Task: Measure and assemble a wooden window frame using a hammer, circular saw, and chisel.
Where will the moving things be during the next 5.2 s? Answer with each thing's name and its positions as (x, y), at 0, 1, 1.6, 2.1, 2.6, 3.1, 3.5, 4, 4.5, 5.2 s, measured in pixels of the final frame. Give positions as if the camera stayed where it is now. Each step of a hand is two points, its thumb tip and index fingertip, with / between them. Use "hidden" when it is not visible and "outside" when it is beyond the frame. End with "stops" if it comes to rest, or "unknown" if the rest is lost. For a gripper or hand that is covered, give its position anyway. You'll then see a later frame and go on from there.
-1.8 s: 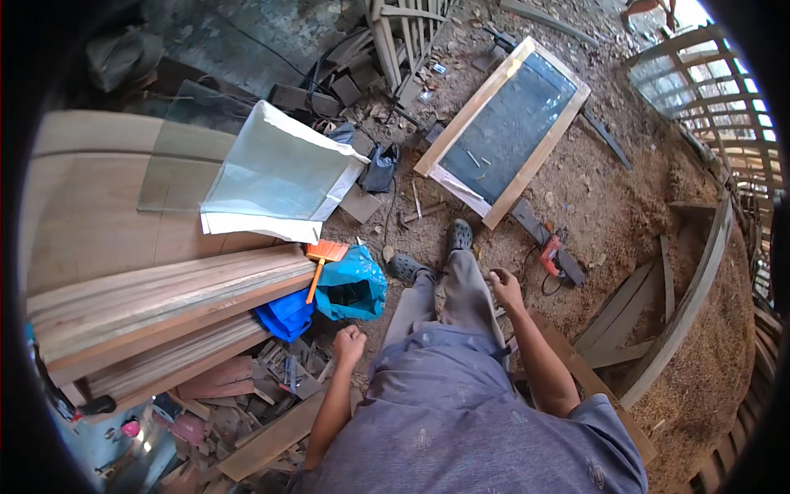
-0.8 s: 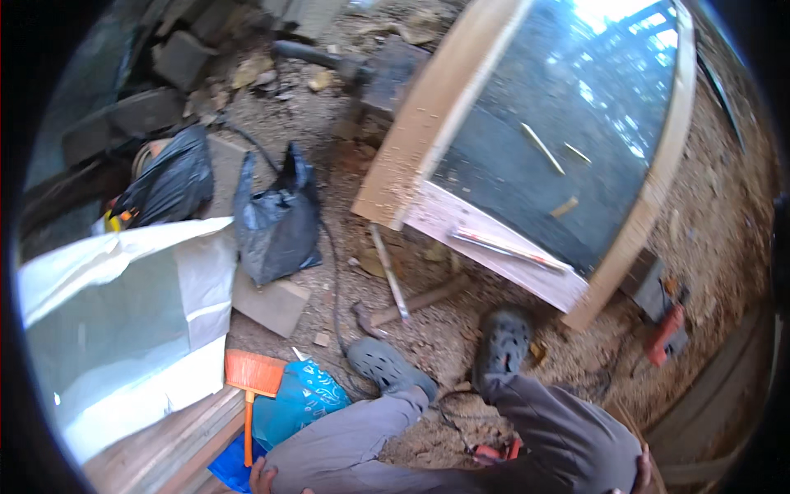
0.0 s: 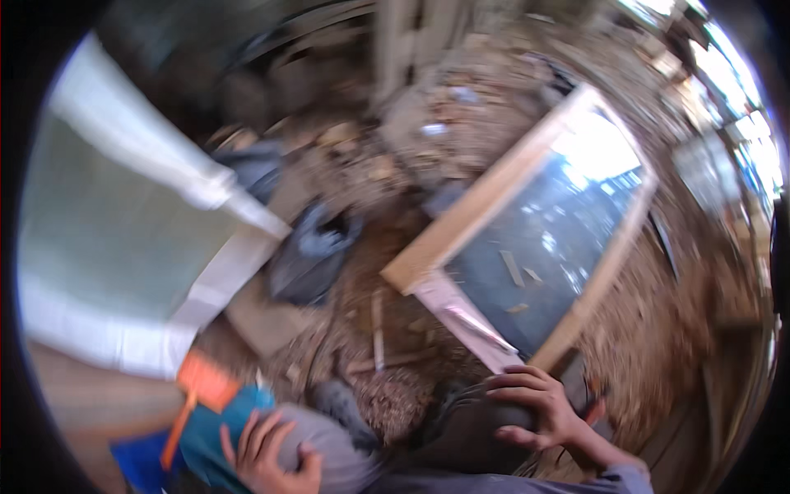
claw hammer with wooden handle: (377, 363) (377, 363) (377, 363) (377, 363) (377, 363) (377, 363) (377, 363) (395, 354) (422, 373) (463, 398)
left hand: (309, 441)/(297, 422) (318, 357)/(317, 337) (313, 367)/(309, 350) (319, 377)/(305, 364) (325, 413)/(304, 392) (322, 420)/(294, 397) (316, 423)/(289, 395) (438, 377)/(432, 350) (554, 287)/(561, 277) (500, 260)/(502, 251)
right hand: (508, 428)/(503, 392) (492, 457)/(488, 452) (472, 473)/(470, 472) (488, 452)/(481, 453) (511, 433)/(508, 430) (519, 423)/(515, 418) (521, 417)/(517, 413) (418, 356)/(415, 349) (398, 353)/(397, 345) (489, 411)/(489, 400)

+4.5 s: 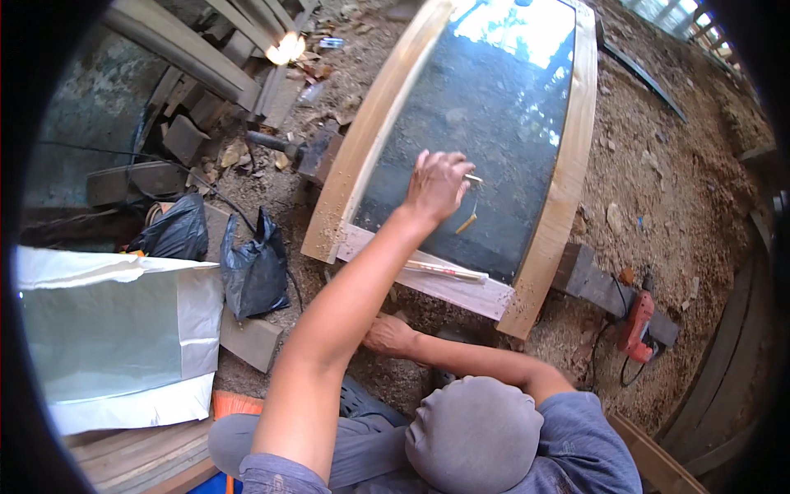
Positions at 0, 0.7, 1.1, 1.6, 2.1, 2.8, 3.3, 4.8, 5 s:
claw hammer with wooden handle: (385, 347) (430, 359) (560, 356) (565, 343) (562, 337) (569, 351) (568, 275) (588, 351) (603, 346)
short yellowish wooden dowel: (465, 224) (465, 224) (465, 224) (465, 224) (465, 224) (461, 222) (513, 277) (429, 247) (447, 253)
left hand: (465, 184)/(467, 168) (360, 201)/(360, 190) (340, 221)/(340, 213) (328, 256)/(305, 265) (319, 269)/(302, 281) (465, 228)/(455, 211) (509, 279)/(506, 280) (420, 236)/(429, 230) (435, 239)/(440, 236)
right hand: (364, 337)/(360, 330) (469, 360)/(460, 347) (559, 381)/(572, 368) (562, 364)/(577, 351) (565, 361)/(578, 349) (563, 376)/(572, 367) (527, 317)/(538, 308) (569, 372)/(572, 361) (588, 367)/(592, 362)

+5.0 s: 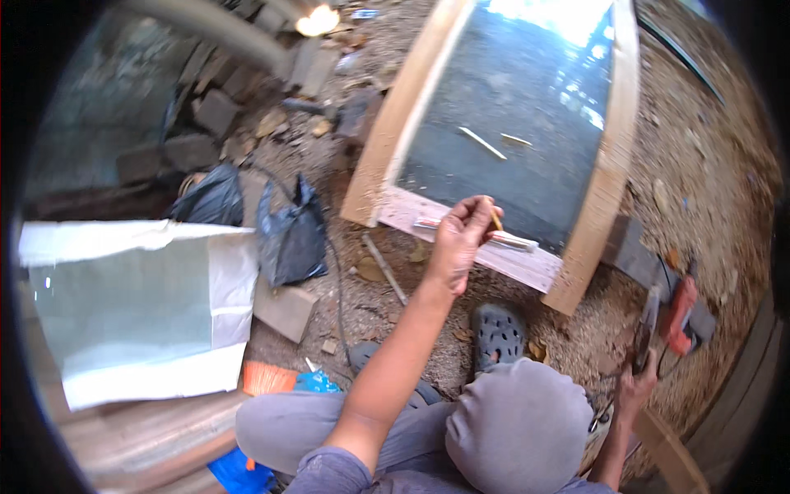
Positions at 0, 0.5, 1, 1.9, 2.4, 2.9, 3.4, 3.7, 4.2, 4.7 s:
claw hammer with wooden handle: (646, 331) (652, 310) (645, 303) (284, 258) (300, 251) (276, 268) (273, 262) (272, 259) (282, 280) (296, 272)
short yellowish wooden dowel: (495, 219) (374, 188) stops
left hand: (483, 202)/(488, 200) (366, 185)/(362, 181) (368, 189)/(363, 186) (381, 189)/(357, 172) (381, 189)/(355, 170) (347, 176)/(355, 192) (356, 174)/(364, 195) stops
right hand: (630, 353)/(634, 348) (636, 327)/(631, 331) (631, 323)/(628, 325) (434, 213)/(434, 196) (440, 213)/(442, 201) (442, 221)/(438, 197) (436, 221)/(431, 200) (427, 216)/(430, 206) (427, 230)/(426, 220) (437, 218)/(441, 212)

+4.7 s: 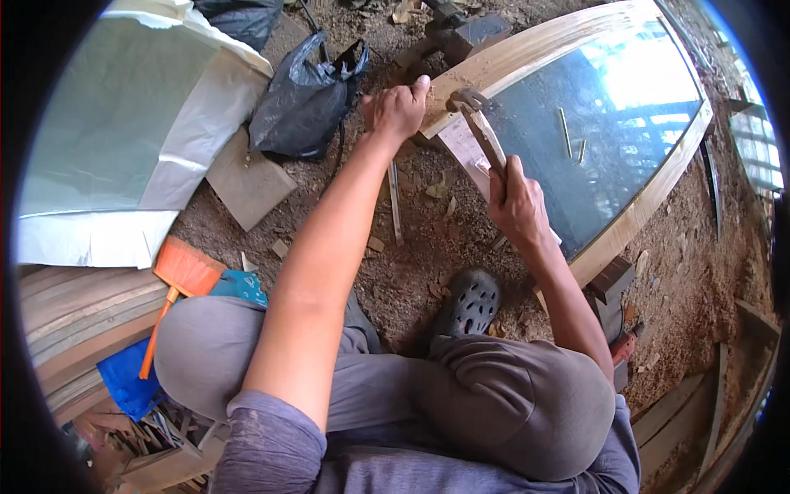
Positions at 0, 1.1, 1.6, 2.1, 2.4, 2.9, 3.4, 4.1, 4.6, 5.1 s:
claw hammer with wooden handle: (484, 135) (655, 231) (587, 246) (515, 249) (613, 269) (613, 269) (613, 269) (613, 269) (511, 232) (490, 236)
short pale wooden dowel: (583, 151) (583, 151) (583, 151) (583, 151) (583, 151) (580, 164) (572, 200) (455, 103) (435, 105) (443, 110)
left hand: (426, 79)/(408, 102) (439, 86)/(444, 103) (421, 81)/(434, 98) (429, 60)/(421, 53) (443, 89)/(439, 72) (521, 167)/(513, 149) (558, 196)/(558, 187) (461, 117)/(457, 110) (438, 108)/(421, 102) (446, 114)/(432, 107)
right hand: (504, 170)/(511, 167) (612, 264)/(604, 254) (540, 290)/(529, 281) (462, 273)/(470, 253) (520, 215)/(527, 204) (576, 167)/(572, 172) (566, 213)/(564, 203) (503, 247)/(508, 227) (464, 266)/(468, 252) (465, 270)/(476, 248)

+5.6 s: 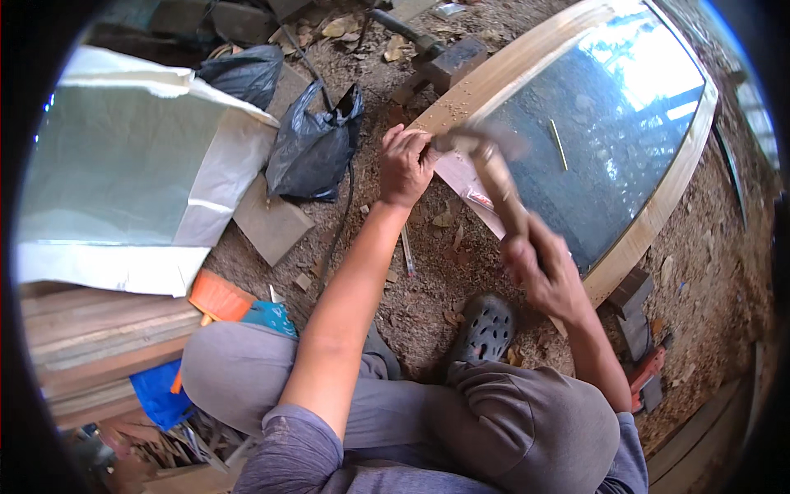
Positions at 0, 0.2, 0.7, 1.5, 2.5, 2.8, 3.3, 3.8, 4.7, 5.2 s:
claw hammer with wooden handle: (497, 183) (472, 155) (485, 136) (495, 125) (472, 172) (493, 153) (493, 149) (476, 171) (469, 160) (469, 245)
left hand: (445, 142)/(434, 139) (447, 142)/(436, 140) (447, 142)/(435, 141) (448, 144)/(434, 142) (410, 132)/(410, 126) (409, 134)/(408, 127) (409, 133)/(408, 128) (409, 133)/(408, 127) (407, 136)/(406, 130) (403, 129)/(401, 126)
right hand: (511, 242)/(507, 218) (517, 192)/(517, 175) (520, 184)/(522, 157) (529, 175)/(530, 153) (509, 196)/(511, 186) (513, 190)/(515, 179) (513, 196)/(516, 182) (504, 205)/(506, 194) (497, 192)/(501, 183) (492, 279)/(496, 262)

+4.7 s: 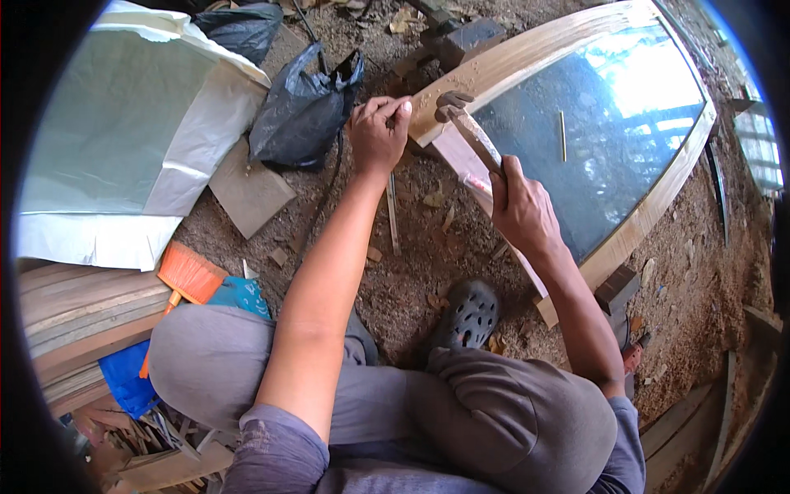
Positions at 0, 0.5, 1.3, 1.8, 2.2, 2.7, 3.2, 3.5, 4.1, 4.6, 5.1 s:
claw hammer with wooden handle: (475, 137) (464, 226) (478, 247) (478, 247) (451, 232) (430, 229) (433, 248) (506, 290) (600, 357) (595, 354) (592, 352)
longer pale wooden dowel: (563, 136) (563, 136) (563, 136) (571, 194) (435, 53) (381, 74) (397, 84) (413, 90) (576, 277) (583, 283) (578, 290)
left hand: (407, 106)/(405, 101) (403, 99)/(400, 95) (441, 96)/(436, 90) (543, 194)/(555, 177) (455, 59)/(454, 38) (376, 62)/(389, 58) (395, 71)/(407, 62) (415, 81)/(420, 77) (568, 279)/(568, 275) (568, 285)/(572, 280) (562, 287)/(570, 285)
right hand: (500, 174)/(504, 166) (486, 264)/(491, 246) (560, 155)/(572, 152) (570, 201)/(575, 196) (459, 262)/(466, 247) (451, 252)/(452, 243) (458, 273)/(464, 274) (520, 318)/(519, 307) (590, 369)/(576, 365) (584, 364)/(573, 362) (583, 363)/(571, 361)

